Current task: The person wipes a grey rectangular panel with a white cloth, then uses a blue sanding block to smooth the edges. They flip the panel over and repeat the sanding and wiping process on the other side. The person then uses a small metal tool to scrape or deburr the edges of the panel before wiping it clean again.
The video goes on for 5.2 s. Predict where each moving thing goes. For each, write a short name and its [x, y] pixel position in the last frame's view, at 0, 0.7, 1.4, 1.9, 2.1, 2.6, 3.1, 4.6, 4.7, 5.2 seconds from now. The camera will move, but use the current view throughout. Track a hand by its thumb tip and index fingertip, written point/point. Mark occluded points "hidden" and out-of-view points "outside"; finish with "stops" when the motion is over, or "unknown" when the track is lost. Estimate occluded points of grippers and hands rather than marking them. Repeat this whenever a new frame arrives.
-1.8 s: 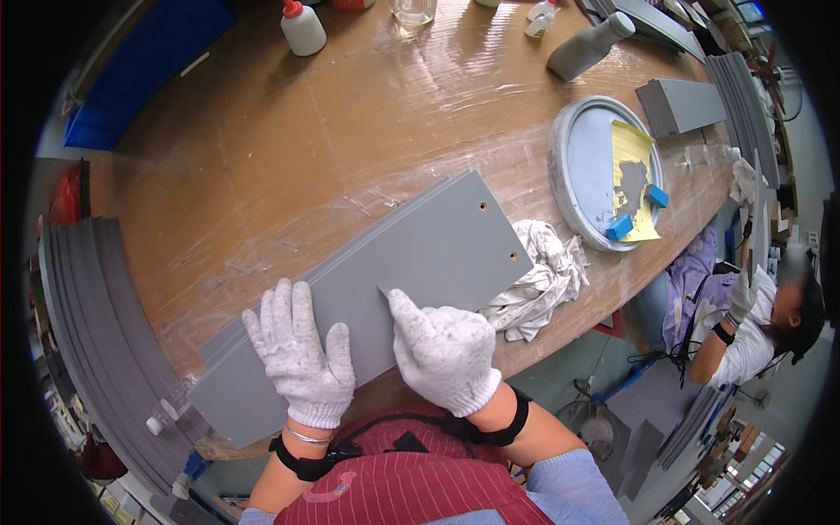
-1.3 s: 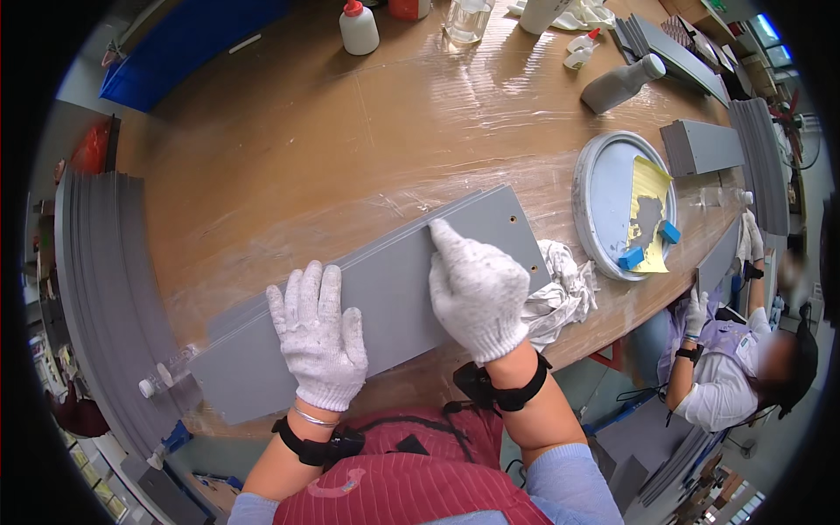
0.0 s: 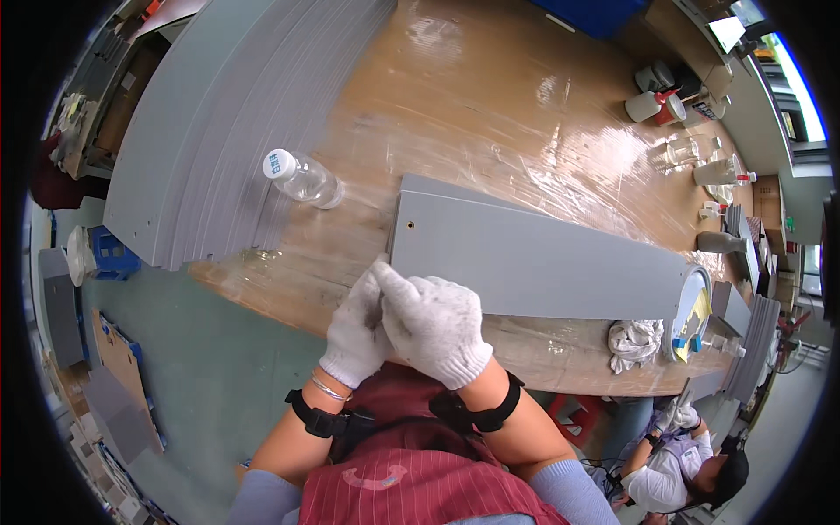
grey rectangular panel: [551, 269] [566, 265] [550, 274] [557, 267] [553, 263] [528, 264] stops
small metal scraper blade: hidden [508, 201] [619, 285] [603, 273] [700, 321] [695, 267] stops
white cloth: [635, 343] [635, 343] [635, 343] [635, 343] [635, 343] [635, 343] [621, 343] [607, 354] [611, 354] [600, 358]
clear plastic bottle with white cap: [304, 180] [304, 180] [304, 180] [304, 180] [304, 180] [304, 180] [304, 180] [671, 306] [678, 311] [535, 203]
left hand: [404, 313]/[386, 262] [421, 318]/[389, 251] [392, 298]/[383, 236] [551, 296]/[568, 247] [566, 272]/[580, 228] [562, 274]/[564, 227] [295, 230]/[252, 214] [639, 297]/[641, 283] [651, 303]/[646, 287] [510, 258]/[495, 166]
right hand: [394, 307]/[384, 271] [512, 232]/[518, 208] [604, 301]/[616, 286] [586, 300]/[600, 276] [673, 327]/[678, 321] [667, 300]/[669, 293] [618, 342]/[627, 328] [579, 353]/[598, 339] [581, 355]/[600, 339] [588, 353]/[603, 338]

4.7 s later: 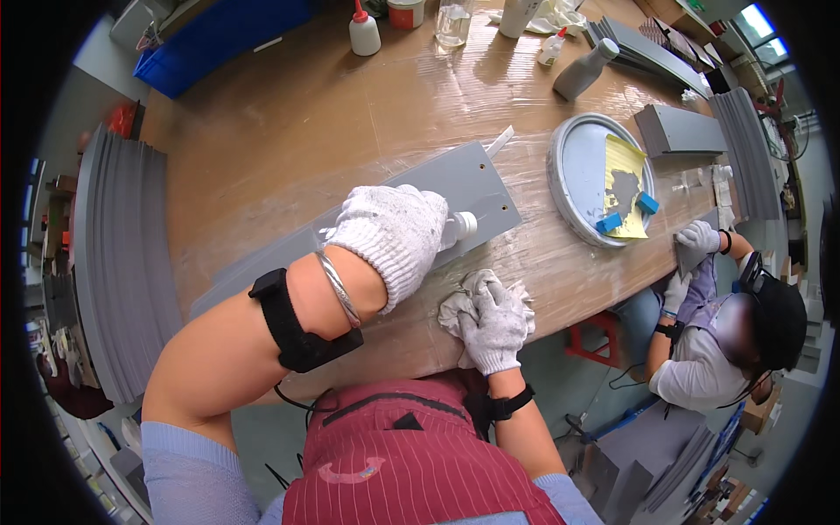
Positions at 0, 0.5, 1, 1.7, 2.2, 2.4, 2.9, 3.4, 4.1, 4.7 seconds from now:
grey rectangular panel: [361, 249] [361, 249] [361, 249] [381, 266] [366, 272] [369, 263] [368, 263] [376, 265] [364, 279] [379, 247]
white cloth: [480, 303] [477, 311] [527, 308] [265, 319] [363, 271] [485, 212] [526, 186] [561, 159] [528, 187] [245, 316]
clear plastic bottle with white cap: [444, 232] [180, 291] [176, 327] [167, 329] stops
left hand: [427, 239]/[417, 224] [209, 321]/[178, 274] [197, 320]/[176, 312] [217, 335]/[201, 318] [206, 341]/[192, 326] [202, 339]/[191, 324] [198, 342]/[187, 328] [202, 346]/[190, 330] [210, 340]/[197, 325] [270, 373]/[226, 328]
right hand: [468, 314]/[480, 286] [486, 304]/[495, 279] [563, 280]/[570, 248] [259, 349]/[247, 326] [386, 273]/[380, 249] [507, 213]/[507, 204] [513, 205]/[518, 191] [562, 172]/[565, 165] [585, 166]/[576, 144] [306, 257]/[302, 221]

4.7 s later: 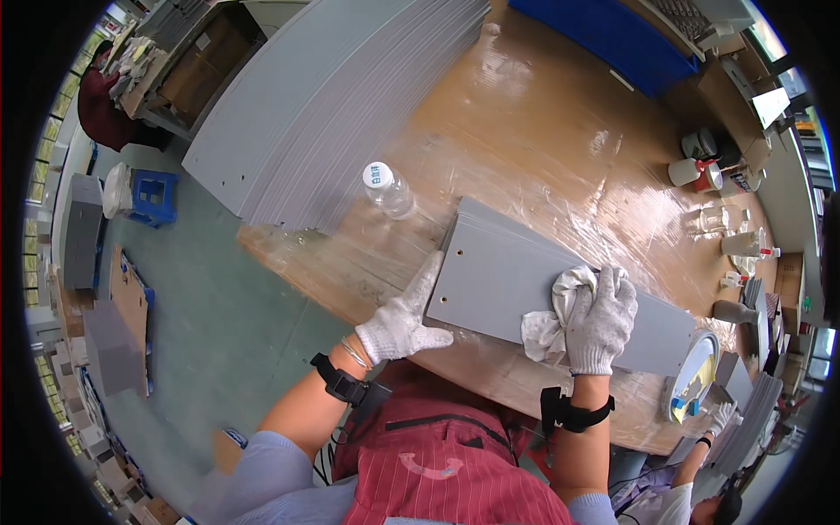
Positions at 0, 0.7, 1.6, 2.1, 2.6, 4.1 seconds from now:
grey rectangular panel: [564, 299] [595, 308] [538, 315] [572, 304] [572, 297] [547, 317]
white cloth: [564, 308] [579, 310] [644, 384] [663, 332] [713, 348] [622, 333]
left hand: [452, 336]/[438, 254] [464, 329]/[446, 257] [411, 307]/[439, 266] [428, 270]/[423, 233] [416, 250]/[423, 224] [450, 264]/[447, 246]
right hand: [587, 290]/[609, 268] [594, 293]/[614, 275] [662, 374]/[663, 368] [619, 320]/[639, 302] [721, 347]/[727, 339] [598, 329]/[612, 315]

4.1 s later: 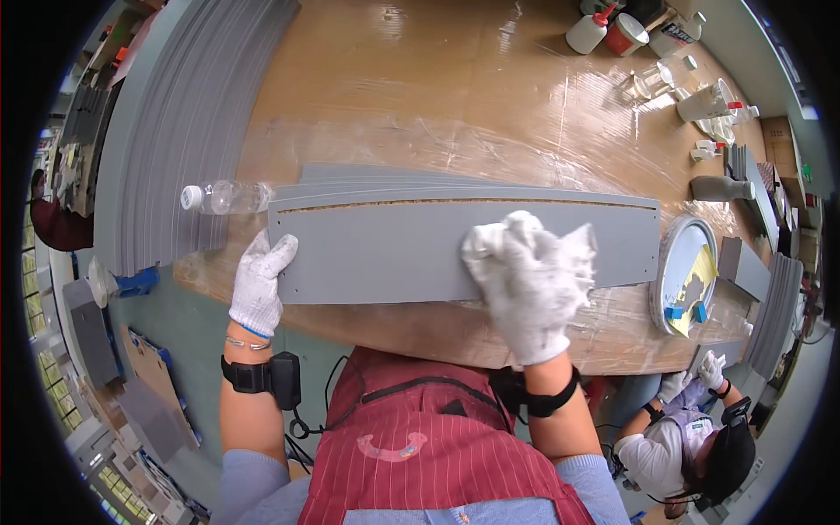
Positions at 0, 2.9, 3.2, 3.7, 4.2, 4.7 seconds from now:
grey rectangular panel: [472, 249] [485, 240] [483, 238] [469, 244] [442, 242] [404, 244]
white cloth: [529, 252] [520, 261] [684, 300] [644, 249] [582, 225] [276, 257]
left hand: [291, 239]/[296, 220] [277, 239]/[282, 215] [274, 233]/[280, 210] [271, 241]/[275, 219] [252, 218]/[300, 210] [246, 212]/[315, 208]
right hand: [492, 255]/[503, 232] [459, 266]/[472, 247] [672, 280]/[676, 273] [621, 239]/[629, 228] [559, 218]/[594, 193] [300, 267]/[295, 243]

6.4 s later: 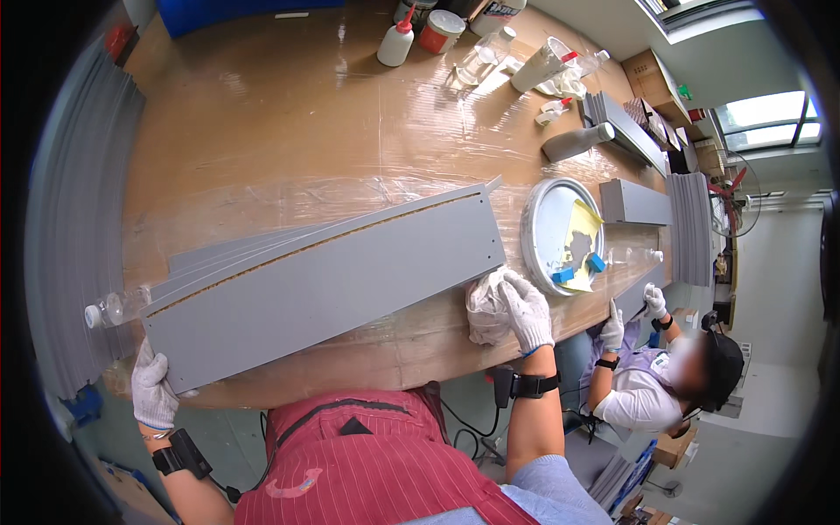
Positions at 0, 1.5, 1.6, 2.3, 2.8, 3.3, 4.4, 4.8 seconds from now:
grey rectangular panel: [335, 286] [324, 300] [300, 301] [232, 321] [222, 325] [214, 326] stops
small metal scraper blade: [493, 184] [549, 173] [600, 193] [111, 339] [112, 343] hidden [119, 352] [126, 375]
left hand: [162, 355]/[165, 322] [159, 362]/[161, 341] [159, 355]/[159, 339] [199, 367]/[197, 338] [214, 375]/[201, 336] [210, 376]/[196, 335] [212, 374]/[196, 333] [215, 371]/[193, 331]
right hand: [509, 277]/[509, 272] [552, 186]/[548, 190] [607, 207]/[597, 196] [160, 310]/[145, 299] [168, 317]/[149, 312] [187, 351]/[164, 351] [177, 327]/[156, 320] [183, 348]/[161, 342]

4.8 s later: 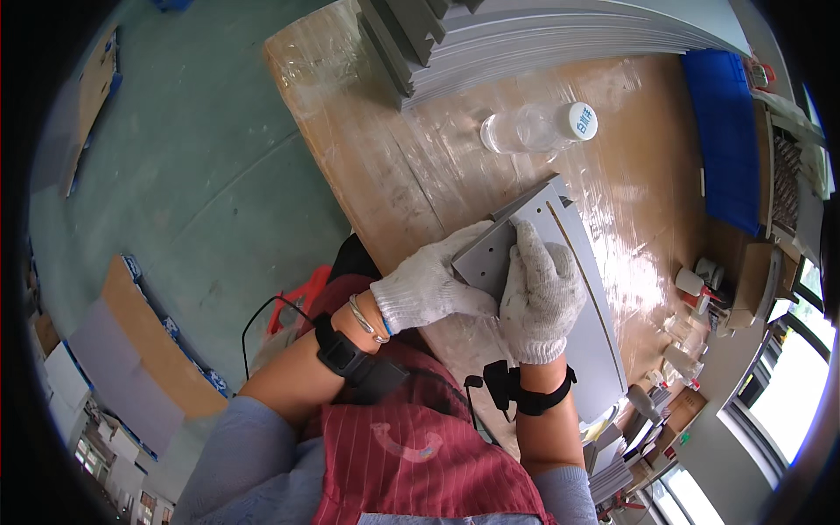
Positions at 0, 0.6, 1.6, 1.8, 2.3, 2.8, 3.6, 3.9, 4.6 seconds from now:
grey rectangular panel: [564, 315] [564, 322] [590, 331] [598, 333] [563, 342] [503, 284] [535, 318] [552, 332] [570, 334]
small metal scraper blade: [513, 222] [492, 254] [564, 213] [555, 202] [613, 402] [591, 383] [568, 380] [472, 301] hidden
left hand: [487, 298]/[489, 225] [484, 297]/[488, 229] [501, 256]/[502, 190] [505, 250]/[508, 186] [481, 219]/[498, 154] [448, 109]/[426, 86] [481, 150]/[470, 135] [494, 166]/[492, 162] [524, 195]/[508, 198]
right hand: [510, 257]/[515, 225] [496, 283]/[497, 259] [559, 226]/[569, 212] [551, 221]/[565, 207] [612, 402]/[611, 403] [580, 389]/[595, 387] [554, 388]/[576, 383] [463, 335]/[481, 313] [446, 297]/[469, 273]

